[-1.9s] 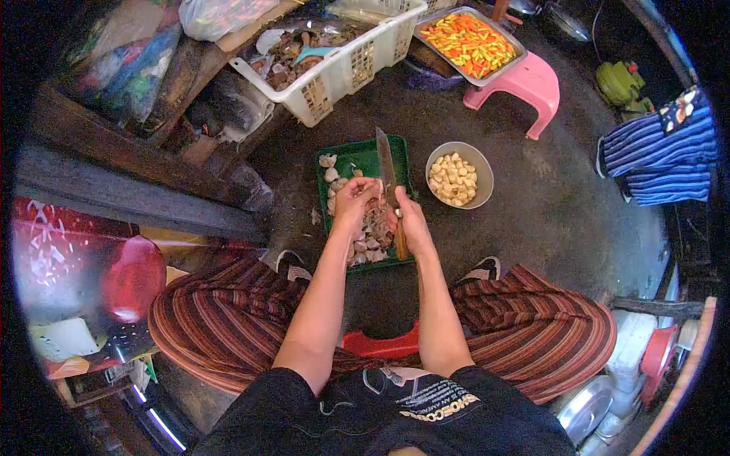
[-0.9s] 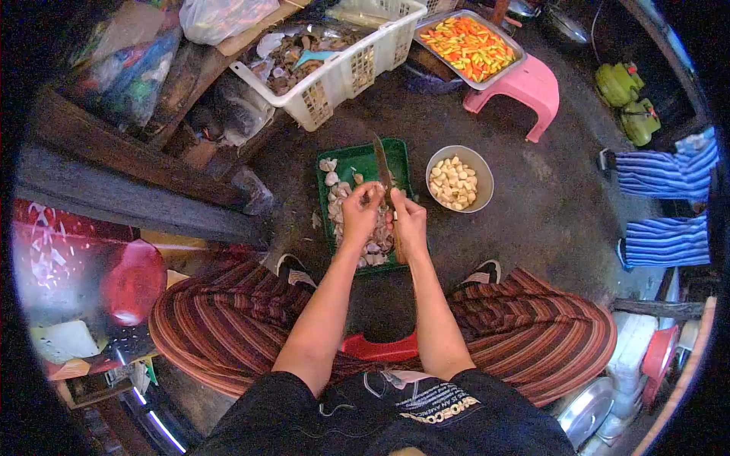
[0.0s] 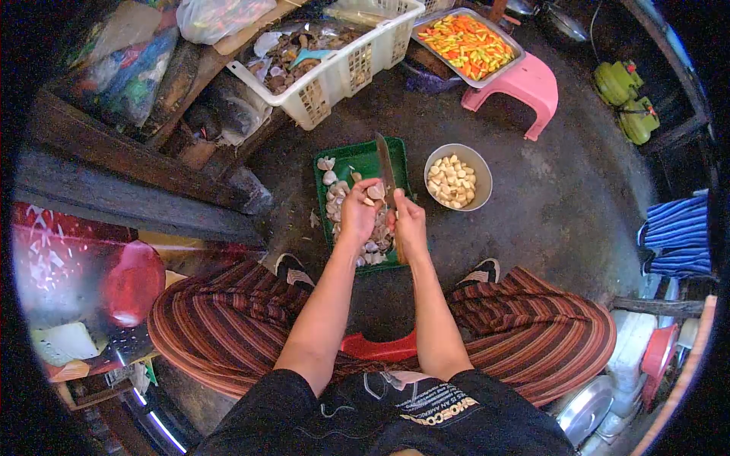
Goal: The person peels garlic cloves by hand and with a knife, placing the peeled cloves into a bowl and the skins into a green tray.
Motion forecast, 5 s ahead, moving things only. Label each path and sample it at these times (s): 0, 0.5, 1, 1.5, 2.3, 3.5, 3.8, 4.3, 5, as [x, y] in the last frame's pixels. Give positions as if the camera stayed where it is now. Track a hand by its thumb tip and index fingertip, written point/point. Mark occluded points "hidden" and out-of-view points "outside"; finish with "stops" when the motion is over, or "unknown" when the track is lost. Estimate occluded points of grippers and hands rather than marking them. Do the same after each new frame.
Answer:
kitchen knife with wooden handle: [390, 193] [407, 198] [410, 212] [406, 206] [392, 191] [373, 194] [381, 194] [393, 195] [403, 199]
garlic clove: hidden hidden hidden [358, 191] [366, 195] [367, 199] [370, 200] [381, 207] [382, 193]
left hand: [367, 190]/[375, 179] [370, 193]/[374, 184] [399, 165]/[403, 155] [360, 196]/[361, 189] [365, 187]/[363, 185] [370, 194]/[368, 193] [375, 195]/[373, 195] [385, 203]/[382, 190] [381, 199]/[381, 185]
right hand: [398, 191]/[388, 209] [419, 190]/[405, 202] [404, 221]/[411, 224] [402, 211]/[409, 215] [398, 197]/[395, 193] [378, 202]/[378, 201] [385, 198]/[378, 203] [398, 194]/[389, 207] [406, 200]/[400, 212]

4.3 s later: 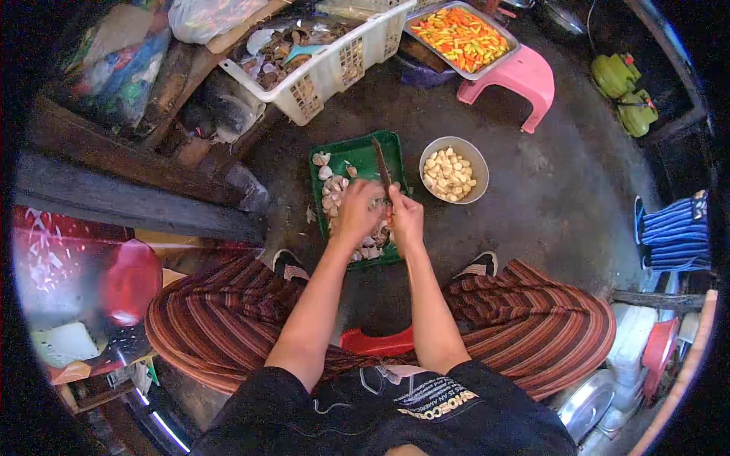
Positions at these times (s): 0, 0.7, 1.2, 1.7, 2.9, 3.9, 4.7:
kitchen knife with wooden handle: [387, 188] [398, 192] [397, 191] [382, 192] [380, 188] [396, 207] [387, 191]
garlic clove: [375, 201] [376, 186] [365, 185] [368, 189] [368, 187] hidden hidden
left hand: [379, 197]/[376, 184] [375, 193]/[375, 178] [360, 183]/[365, 179] [361, 185]/[365, 179] [367, 185]/[367, 184] [346, 189]/[349, 183] [346, 175]/[346, 173]
right hand: [392, 188]/[384, 201] [400, 193]/[395, 206] [392, 197]/[401, 194] [387, 190]/[379, 202] [390, 187]/[382, 199] [402, 209]/[402, 226] [384, 193]/[385, 202]

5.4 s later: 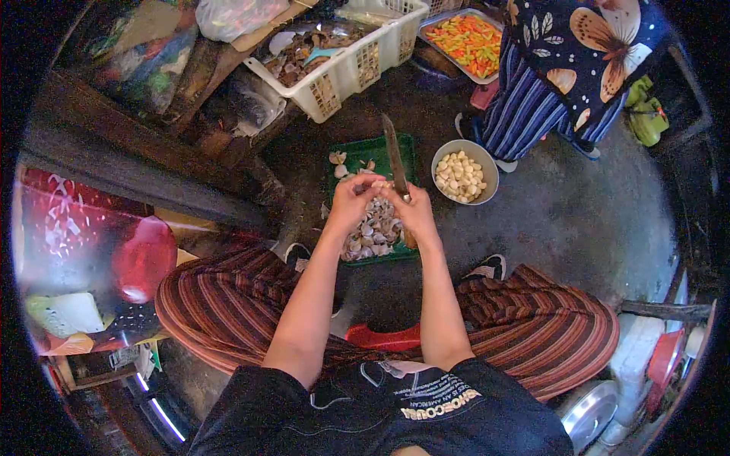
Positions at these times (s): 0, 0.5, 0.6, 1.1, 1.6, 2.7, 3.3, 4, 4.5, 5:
kitchen knife with wooden handle: [399, 179] [397, 181] [397, 181] [372, 172] [367, 174] [373, 174] [395, 185] [388, 174] [405, 179] [407, 184]
left hand: [380, 186]/[384, 179] [373, 189]/[374, 182] [367, 184]/[367, 179] [366, 179]/[367, 178] [366, 180]/[371, 178] [371, 188]/[371, 178] [376, 190]/[379, 178] [382, 192]/[379, 176] [388, 192]/[386, 181] [380, 189]/[377, 182]
right hand: [384, 189]/[387, 187] [386, 193]/[385, 190] [382, 191]/[382, 191] [387, 184]/[384, 171] [381, 189]/[380, 174] [382, 184]/[382, 184] [404, 180]/[398, 191] [394, 179]/[389, 192] [411, 181]/[404, 195] [413, 183]/[402, 201]

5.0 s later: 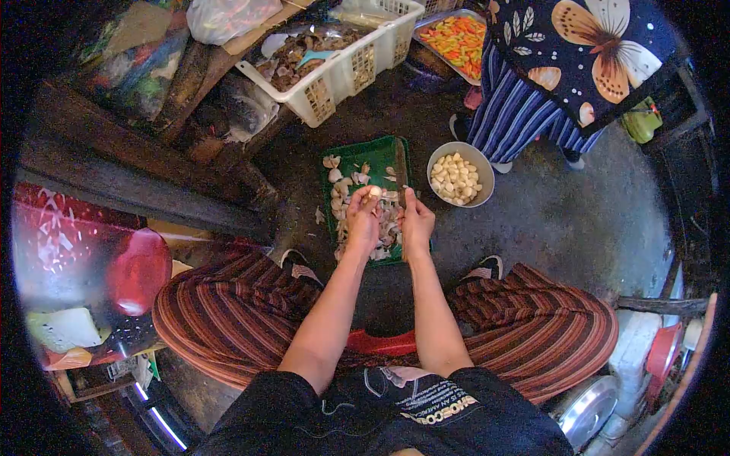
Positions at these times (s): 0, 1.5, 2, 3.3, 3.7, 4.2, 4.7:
kitchen knife with wooden handle: [404, 189] [383, 190] [395, 194] [389, 187] [393, 190] [399, 193] [384, 189]
left hand: [377, 195]/[373, 187] [368, 185]/[373, 179] [364, 185]/[375, 177] [368, 187]/[369, 181] [364, 181]/[368, 178] [380, 189]/[380, 184] [373, 189]/[371, 187]
right hand: [410, 189]/[400, 206] [390, 190]/[381, 199] [404, 187]/[391, 199] [398, 187]/[387, 201] [402, 187]/[389, 200] [412, 187]/[397, 200] [393, 191]/[386, 187]

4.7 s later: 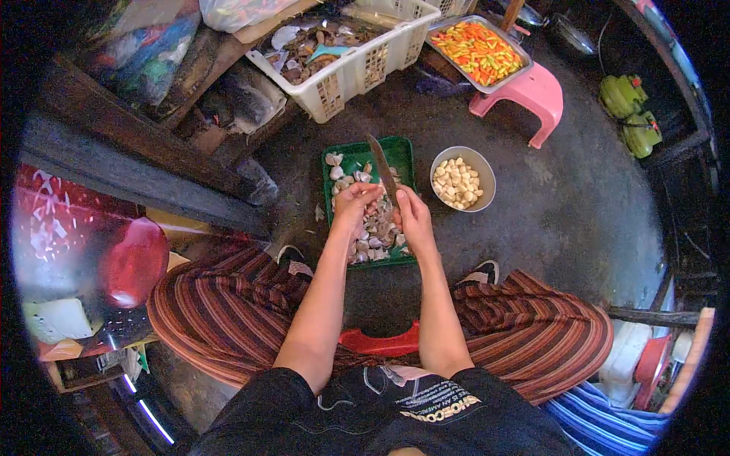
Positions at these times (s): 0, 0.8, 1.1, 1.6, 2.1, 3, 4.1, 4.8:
kitchen knife with wooden handle: [390, 189] [385, 188] [390, 193] [393, 189] [402, 193] [414, 224] [389, 198] [377, 197]
garlic clove: [379, 189] [377, 195] [378, 196] [383, 193] [383, 195] [456, 176] hidden hidden
left hand: [379, 189]/[376, 187] [380, 193]/[377, 192] [379, 195]/[377, 194] [385, 191]/[381, 189] [382, 191]/[386, 188] [458, 166]/[461, 164] [366, 200]/[369, 197] [372, 197]/[371, 198]
right hand: [400, 192]/[392, 187] [395, 193]/[388, 201] [400, 194]/[392, 202] [402, 191]/[393, 201] [411, 190]/[398, 201] [414, 212]/[405, 220] [392, 203]/[391, 200] [383, 205]/[384, 199]

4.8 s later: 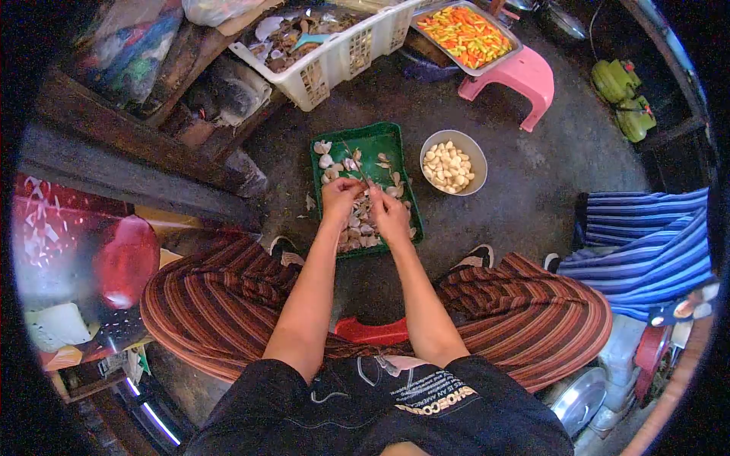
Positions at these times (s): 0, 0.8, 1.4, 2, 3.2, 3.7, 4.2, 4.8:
kitchen knife with wooden handle: [366, 182] [381, 185] [390, 186] [397, 183] [404, 184] [405, 192] [395, 190] [377, 170]
garlic clove: [362, 186] [370, 188] [381, 194] [359, 173] [367, 175] hidden hidden hidden
garlic clove: hidden hidden hidden hidden hidden hidden [327, 158] [367, 174]
left hand: [361, 183]/[360, 184] [369, 185]/[365, 183] [378, 195]/[377, 191] [354, 170]/[358, 168] [371, 174]/[372, 167] [354, 156]/[358, 151] [336, 159]/[335, 158] [363, 171]/[365, 167]
right hand: [372, 191]/[373, 184] [387, 183]/[380, 194] [396, 181]/[389, 191] [391, 190]/[400, 191] [411, 180]/[398, 190] [400, 200]/[403, 207] [391, 197]/[398, 200] [385, 176]/[377, 171]

